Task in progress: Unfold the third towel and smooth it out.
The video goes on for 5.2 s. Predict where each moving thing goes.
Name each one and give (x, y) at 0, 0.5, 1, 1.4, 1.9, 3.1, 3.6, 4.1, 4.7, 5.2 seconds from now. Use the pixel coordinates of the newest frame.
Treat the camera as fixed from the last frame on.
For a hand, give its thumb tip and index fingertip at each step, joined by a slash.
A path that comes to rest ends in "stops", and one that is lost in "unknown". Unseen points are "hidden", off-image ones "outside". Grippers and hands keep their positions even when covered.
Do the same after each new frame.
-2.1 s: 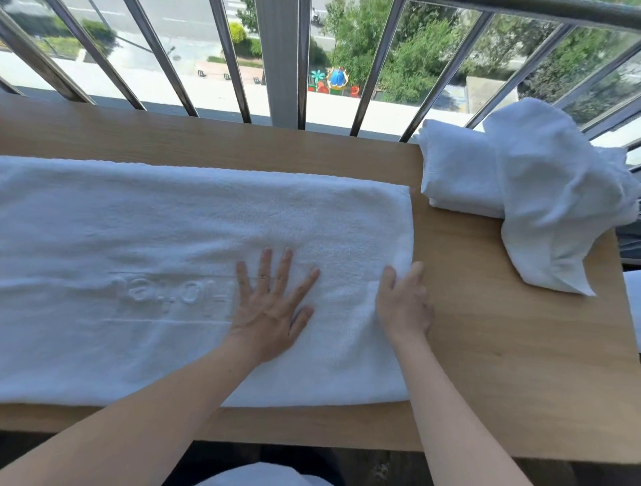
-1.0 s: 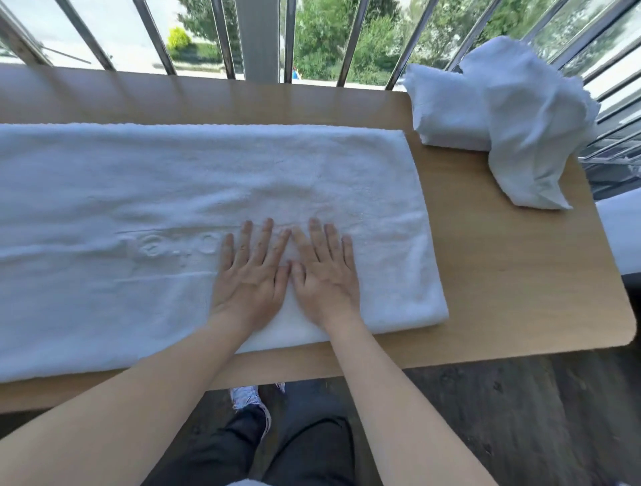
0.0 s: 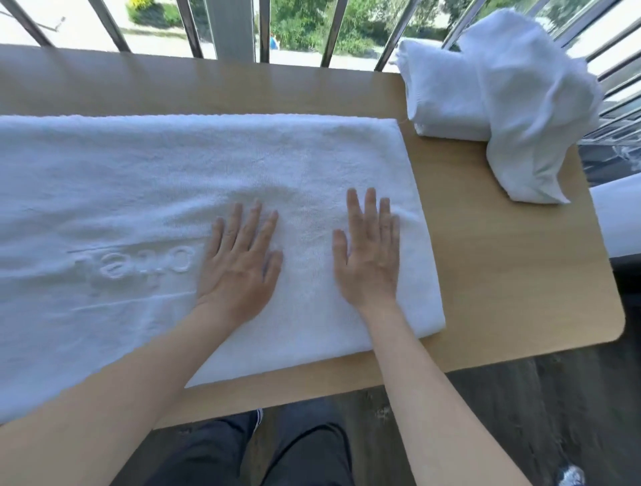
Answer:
large white embossed towel: (170, 246) (170, 246) (170, 246) (170, 246) (170, 246) (170, 246) (170, 246) (170, 246) (170, 246) (227, 226)
left hand: (275, 250)/(269, 210) (264, 185)/(258, 150) (263, 187)/(258, 152) (261, 184)/(256, 152) (113, 265)/(111, 225) (3, 295)/outside outside (156, 253)/(153, 205) (369, 187)/(368, 149) (410, 162)/(401, 127)
right hand: (340, 231)/(354, 193) (337, 144)/(337, 114) (337, 198)/(341, 164) (361, 208)/(382, 178) (134, 247)/(146, 204) (66, 239)/(80, 191) (60, 246)/(78, 201) (215, 261)/(236, 222) (392, 242)/(413, 220) (419, 244)/(410, 259)

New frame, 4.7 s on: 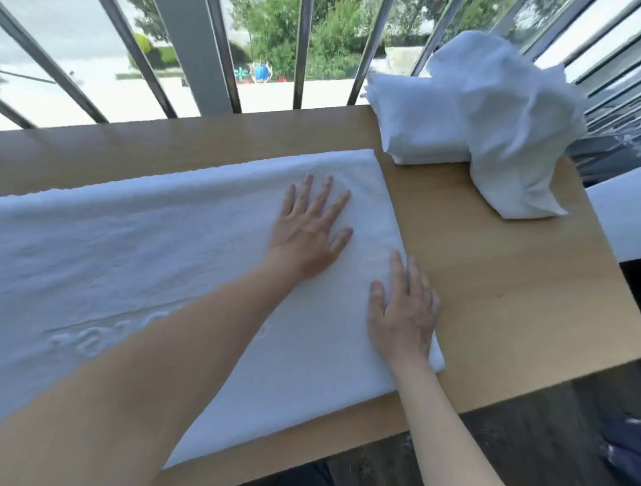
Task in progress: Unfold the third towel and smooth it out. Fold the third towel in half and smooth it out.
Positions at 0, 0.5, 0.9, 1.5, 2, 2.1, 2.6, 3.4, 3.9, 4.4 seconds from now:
large white embossed towel: (170, 291) (209, 283) (205, 281) (169, 314) (48, 344) outside outside outside outside (23, 331)
left hand: (348, 226)/(344, 187) (390, 193)/(376, 159) (374, 178)/(356, 156) (320, 141)/(299, 167) (2, 142)/(24, 153) outside outside outside outside outside
right hand: (378, 281)/(398, 255) (405, 282)/(398, 299) (378, 308)/(362, 293) (275, 319)/(275, 313) (16, 412)/(18, 406) outside outside outside outside outside/(35, 311)

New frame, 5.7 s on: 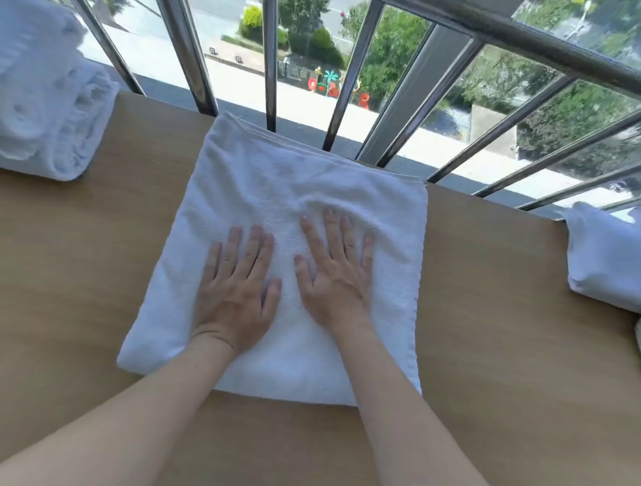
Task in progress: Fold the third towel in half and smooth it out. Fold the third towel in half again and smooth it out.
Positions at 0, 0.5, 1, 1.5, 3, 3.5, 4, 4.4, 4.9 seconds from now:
large white embossed towel: (290, 261) (297, 265) (297, 265) (297, 265) (297, 265) (297, 265) (301, 267) (307, 248) (315, 225)
left hand: (273, 278)/(262, 236) (274, 278)/(265, 230) (271, 276)/(267, 234) (269, 201)/(275, 160) (211, 412)/(215, 321) (198, 418)/(219, 339) (164, 369)/(176, 322) (188, 232)/(183, 217) (238, 128)/(218, 159)
right hand: (303, 256)/(311, 218) (367, 186)/(383, 162) (346, 308)/(378, 279) (256, 290)/(292, 252) (259, 374)/(293, 333) (256, 415)/(302, 360) (307, 389)/(326, 359) (364, 309)/(381, 309) (357, 188)/(378, 185)

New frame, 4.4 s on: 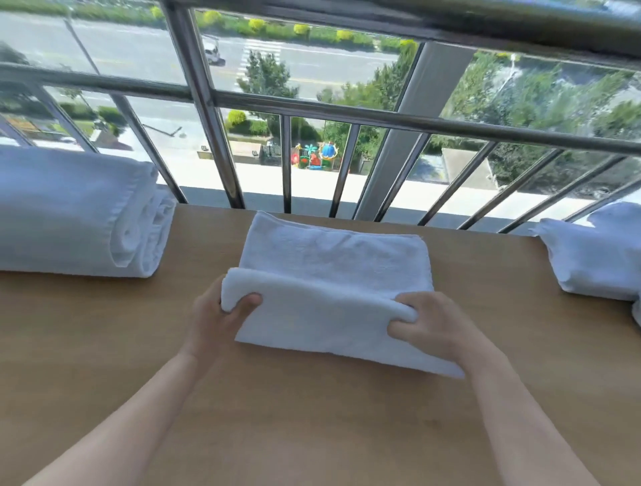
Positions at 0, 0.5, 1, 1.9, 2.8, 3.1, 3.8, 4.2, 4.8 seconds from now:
large white embossed towel: (335, 296) (335, 275) (338, 277) (336, 273) (339, 272) (326, 270) (35, 177) (46, 185) (21, 177)
left hand: (259, 293)/(251, 285) (272, 215)/(256, 239) (280, 212)/(246, 219) (317, 232)/(298, 203) (281, 216)/(257, 254) (246, 197)/(227, 232) outside outside outside
right hand: (395, 330)/(408, 328) (367, 240)/(382, 236) (368, 222)/(385, 240) (356, 246)/(363, 219) (408, 248)/(425, 227) (397, 247)/(408, 224) (90, 117)/(133, 86) (89, 139)/(120, 121) outside/(37, 101)

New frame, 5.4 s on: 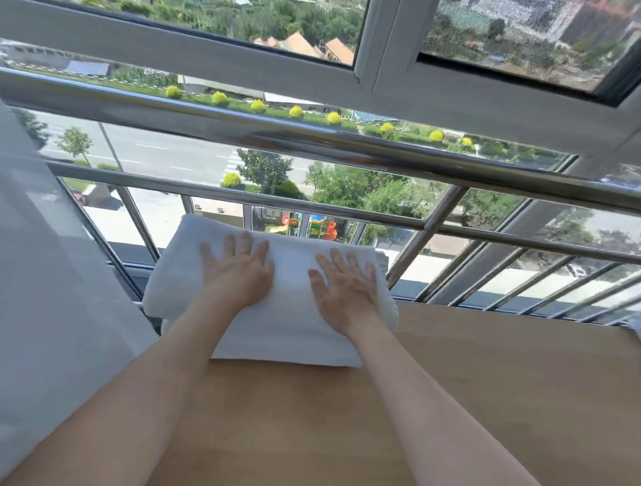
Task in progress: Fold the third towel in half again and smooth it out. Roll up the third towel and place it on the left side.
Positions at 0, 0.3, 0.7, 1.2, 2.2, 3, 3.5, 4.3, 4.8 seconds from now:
left hand: (268, 255)/(260, 236) (345, 296)/(332, 264) (447, 392)/(421, 347) outside/(592, 441) outside outside outside outside outside
right hand: (314, 270)/(320, 251) (353, 306)/(353, 278) (490, 423)/(485, 377) outside outside outside outside outside outside

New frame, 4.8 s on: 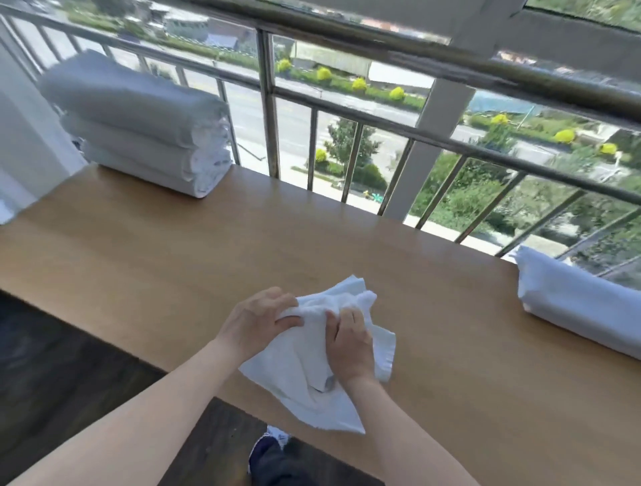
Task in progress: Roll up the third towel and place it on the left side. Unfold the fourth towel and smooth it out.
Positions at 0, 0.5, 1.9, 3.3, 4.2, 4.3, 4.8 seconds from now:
small white hand towel: (319, 351) (247, 283) (307, 286) (301, 281) (297, 283) (296, 286) (287, 281)
left hand: (300, 317)/(291, 309) (214, 257)/(207, 256) (292, 233)/(288, 233) (269, 275)/(262, 240) (284, 241)/(281, 212) (284, 246)/(278, 216) (284, 264)/(295, 240)
right hand: (333, 312)/(337, 329) (245, 246)/(253, 256) (331, 271)/(339, 285) (306, 267)/(324, 249) (296, 291)/(321, 273) (292, 288)/(318, 270) (287, 294)/(305, 278)

